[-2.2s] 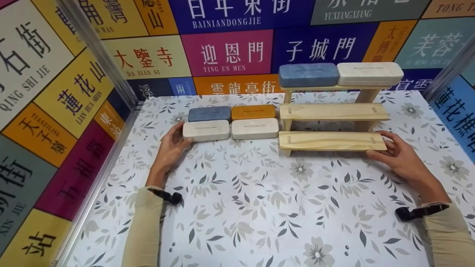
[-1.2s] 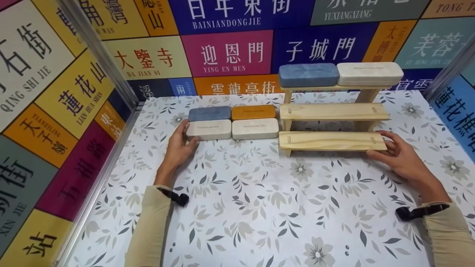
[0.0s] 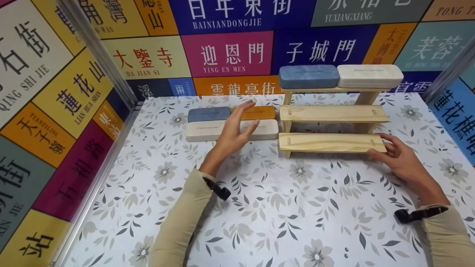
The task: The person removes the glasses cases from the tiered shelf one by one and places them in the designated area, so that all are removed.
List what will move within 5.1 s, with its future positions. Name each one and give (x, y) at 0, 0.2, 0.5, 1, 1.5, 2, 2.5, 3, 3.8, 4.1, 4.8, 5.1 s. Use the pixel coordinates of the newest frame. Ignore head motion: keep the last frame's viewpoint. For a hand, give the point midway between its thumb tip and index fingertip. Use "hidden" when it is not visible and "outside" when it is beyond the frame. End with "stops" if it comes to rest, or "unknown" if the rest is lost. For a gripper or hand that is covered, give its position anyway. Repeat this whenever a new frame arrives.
blue glasses case: (309, 76) (309, 76) (309, 76) (309, 76) (308, 77) (305, 81) (294, 89) (284, 102) (256, 119) (251, 129) (255, 146) (255, 146)
left hand: (262, 108) (270, 102) (282, 88) (290, 73) (292, 73) (290, 81) (278, 89) (267, 101) (240, 119) (234, 127) (241, 144) (241, 143)

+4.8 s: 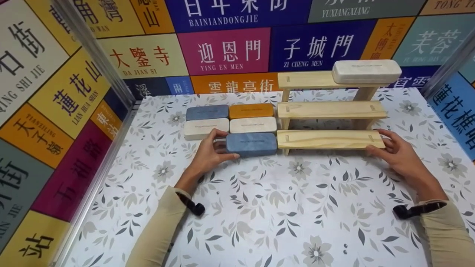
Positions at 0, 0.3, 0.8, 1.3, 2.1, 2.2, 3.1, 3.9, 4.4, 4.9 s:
left hand: (239, 142) (240, 141) (240, 141) (241, 138) (262, 123) (266, 122) (310, 100) (330, 74) (344, 71) (349, 66)

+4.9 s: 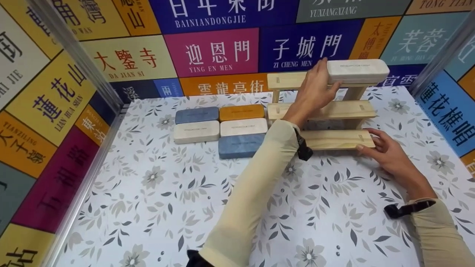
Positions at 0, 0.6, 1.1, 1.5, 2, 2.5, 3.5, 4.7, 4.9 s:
white glasses case: (357, 71) (355, 72) (340, 75) (324, 79) (308, 86) (284, 95) (245, 101) (210, 133) (207, 136)
left hand: (338, 66) (335, 66) (324, 70) (306, 75) (291, 86) (266, 92) (226, 104) (195, 132) (192, 135)

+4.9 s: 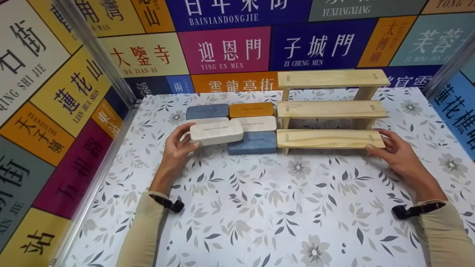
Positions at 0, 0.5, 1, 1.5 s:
white glasses case: (217, 132) (207, 135) (201, 139) (200, 143)
left hand: (202, 131) (193, 133) (186, 137) (188, 139)

